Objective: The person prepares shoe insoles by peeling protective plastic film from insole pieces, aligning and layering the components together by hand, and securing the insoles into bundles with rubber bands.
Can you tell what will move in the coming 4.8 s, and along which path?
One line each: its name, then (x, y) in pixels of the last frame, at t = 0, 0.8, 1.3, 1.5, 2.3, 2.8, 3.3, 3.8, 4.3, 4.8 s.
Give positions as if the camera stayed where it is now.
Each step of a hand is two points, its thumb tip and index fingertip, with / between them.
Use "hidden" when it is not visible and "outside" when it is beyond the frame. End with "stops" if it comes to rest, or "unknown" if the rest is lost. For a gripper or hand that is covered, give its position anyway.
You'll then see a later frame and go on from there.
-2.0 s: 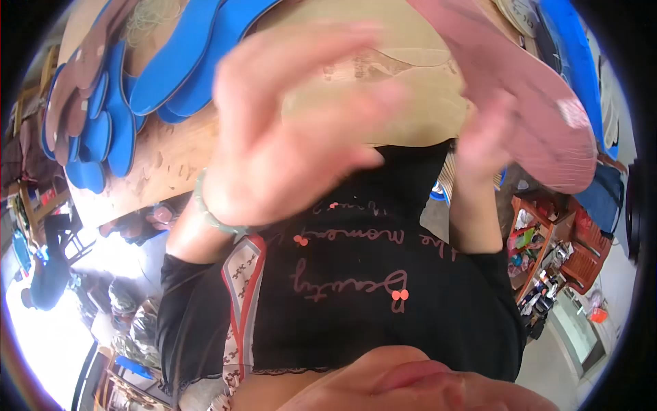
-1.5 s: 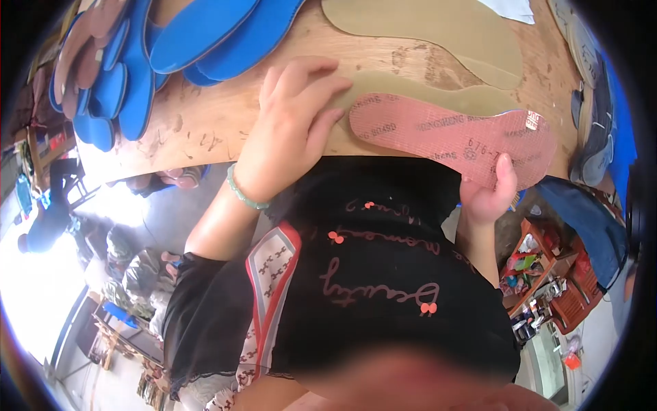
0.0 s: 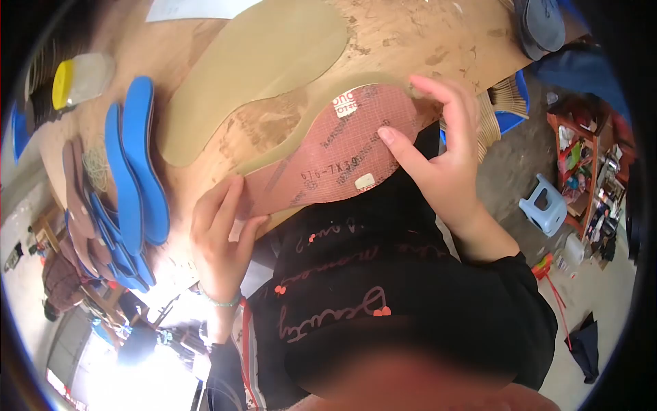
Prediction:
blue insole with pink backing: (328, 159) (323, 157) (323, 194) (321, 226) (299, 293) (293, 138) (220, 339) hidden hidden hidden
tan insole cover sheet: (300, 134) (300, 134) (298, 168) (281, 188) (245, 219) (236, 47) (219, 283) (247, 273) (259, 254) (146, 286)
tan insole cover sheet: hidden hidden hidden hidden hidden hidden hidden (218, 347) hidden outside
left hand: (259, 219)/(239, 178) (261, 219)/(250, 178) (282, 252)/(262, 216) (302, 277)/(259, 206) (275, 321)/(274, 282) (192, 259)/(142, 231) (120, 327)/(163, 264) (127, 335)/(174, 238) (170, 277)/(219, 254) (154, 333)/(148, 301)
right hand: (392, 131)/(418, 82) (424, 123)/(438, 93) (380, 180)/(362, 162) (369, 230)/(345, 197) (399, 243)/(286, 94) unknown

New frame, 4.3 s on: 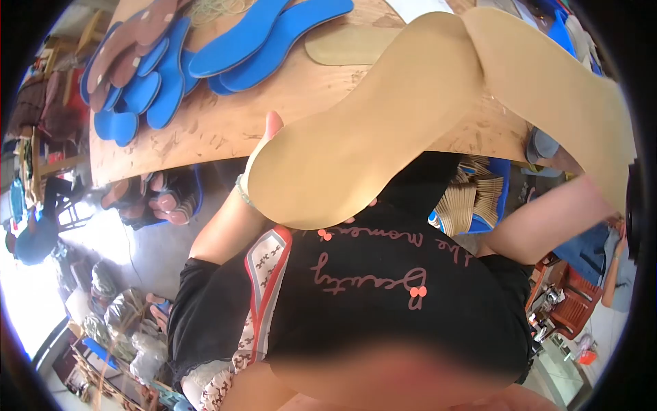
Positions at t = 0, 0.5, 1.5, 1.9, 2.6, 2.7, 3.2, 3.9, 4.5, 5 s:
tan insole cover sheet: (364, 134) (193, 98) (393, 104) (416, 117) (401, 114) (410, 118) (507, 49) (482, 56) stops
tan insole cover sheet: (554, 98) (517, 110) (336, 132) stops
blue insole with pink backing: (238, 39) (238, 39) (238, 39) (238, 39) (238, 39) (238, 39) (238, 39) (260, 17) outside (403, 79)
left hand: (257, 97)/(366, 101) (135, 151)/(199, 99) (342, 96)/(390, 97) (385, 148)/(399, 116) (410, 103)/(410, 93) (405, 118)/(406, 107) (314, 37)/(315, 24) (253, 55)/(214, 16) (212, 14)/(189, 15) (391, 129)/(375, 66)
right hand: (607, 121)/(595, 90) (569, 104)/(544, 53) (411, 99)/(420, 68) (461, 90)/(464, 66) (452, 103)/(434, 88) (465, 89)/(451, 67) (528, 81)/(527, 70) (463, 90)/(487, 65) (321, 81)/(322, 45) (402, 74)/(417, 41)

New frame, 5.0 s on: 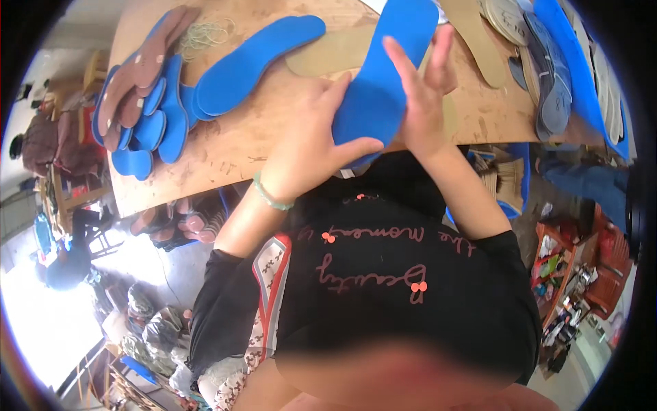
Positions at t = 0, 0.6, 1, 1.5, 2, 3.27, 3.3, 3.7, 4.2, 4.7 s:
tan insole cover sheet: (449, 118) (449, 118) (449, 118) (449, 118) (449, 118) (449, 118) (449, 118) (449, 118) (387, 112) (373, 92)
blue insole with pink backing: (385, 82) (420, 116) (386, 112) (380, 112) (384, 116) (400, 116) (400, 116) (384, 131) (387, 146) (410, 123)
left hand: (379, 137)/(353, 76) (316, 136)/(314, 116) (299, 132)/(300, 113) (296, 132)/(298, 110) (298, 135)/(297, 108) (335, 141)/(339, 101) (336, 140)/(339, 101) (327, 160)/(333, 117) (332, 180)/(325, 121) (401, 136)/(398, 107)
right hand: (384, 77)/(386, 42) (411, 119)/(403, 125) (381, 115)/(378, 94) (369, 120)/(374, 95) (368, 126)/(371, 100) (445, 124)/(469, 94) (445, 124)/(469, 94) (448, 168)/(441, 164) (424, 155)/(409, 149) (443, 104)/(431, 87)

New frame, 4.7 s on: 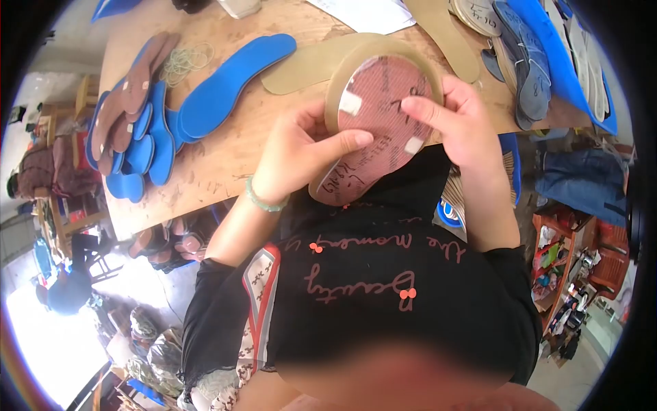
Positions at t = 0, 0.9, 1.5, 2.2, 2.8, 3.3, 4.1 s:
tan insole cover sheet: (335, 103) (334, 117) (351, 137) (301, 104) (310, 98) (348, 106) (387, 121)
blue insole with pink backing: (375, 128) (364, 106) (364, 93) (369, 102) (377, 106) (393, 99) (399, 244)
left hand: (368, 142)/(365, 114) (344, 108)/(345, 87) (346, 96)/(333, 65) (352, 111)/(337, 77) (367, 122)/(349, 88) (385, 166)/(380, 146) (357, 182)/(378, 177)
right hand: (406, 106)/(395, 90) (380, 127)/(372, 104) (405, 91)/(400, 70) (415, 92)/(406, 65) (412, 93)/(414, 58) (449, 73)/(432, 50) (428, 62)/(393, 63)

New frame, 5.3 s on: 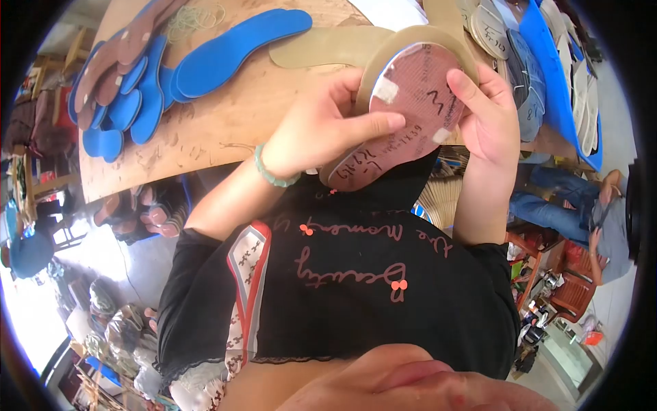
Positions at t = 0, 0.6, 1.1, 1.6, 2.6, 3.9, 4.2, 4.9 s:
tan insole cover sheet: (364, 95) (349, 84) (382, 78) (471, 57) (471, 57) (431, 24) stops
blue insole with pink backing: (402, 121) (389, 88) (410, 89) (435, 67) hidden hidden hidden hidden
tan insole cover sheet: (334, 46) (334, 46) (334, 46) (334, 46) (334, 46) (364, 95) (338, 126) (338, 126)
blue insole with pink backing: (236, 47) (236, 47) (236, 47) (236, 47) (236, 47) (250, 53) (423, 109) (380, 87)
left hand: (398, 128)/(405, 98) (382, 83)/(379, 63) (395, 94)/(392, 90) (393, 91)/(372, 43) (293, 27)/(290, 12) (220, 81)/(223, 70) (328, 121)/(344, 114) (297, 116)/(301, 103)
right hand: (462, 72)/(439, 56) (421, 93)/(414, 71) (434, 76)/(424, 62) (428, 65)/(430, 45) (484, 63)/(478, 62) (374, 126)/(398, 71) (402, 70)/(410, 38) (375, 79)/(386, 64)

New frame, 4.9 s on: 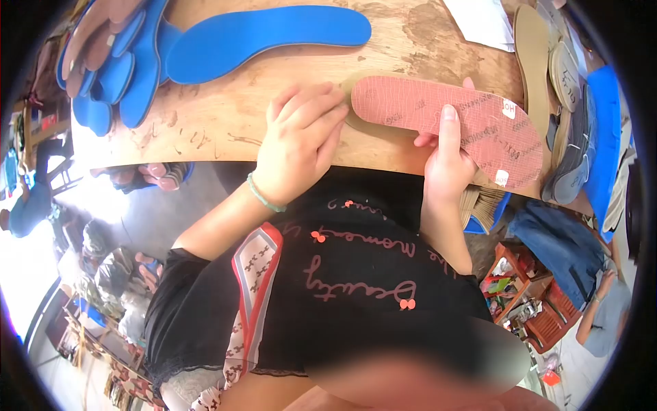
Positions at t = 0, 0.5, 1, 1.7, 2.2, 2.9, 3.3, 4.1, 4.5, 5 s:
tan insole cover sheet: (380, 132) (380, 132) (380, 132) (380, 132) (380, 132) (376, 111) (386, 117) (447, 106) (451, 147) (448, 159)
blue insole with pink backing: (452, 118) (452, 118) (479, 138) (512, 157) (505, 156) (490, 200) (486, 233) (514, 309) (496, 339) (490, 337)
left hand: (336, 122)/(346, 107) (336, 121)/(345, 107) (365, 130)/(368, 90) (382, 130)/(411, 92) (383, 135)/(411, 96) (426, 205)/(428, 139) (415, 194)/(419, 162) (441, 125)/(495, 116) (458, 176)/(480, 118) (469, 185)/(491, 116)
right hand: (450, 108)/(464, 85) (444, 107)/(456, 83) (434, 111)/(440, 85) (504, 157)/(548, 161) (505, 159)/(529, 147) (469, 180)/(456, 152) (521, 170)/(518, 145) (479, 193)/(510, 146) (500, 206)/(512, 188) (499, 199)/(510, 184)

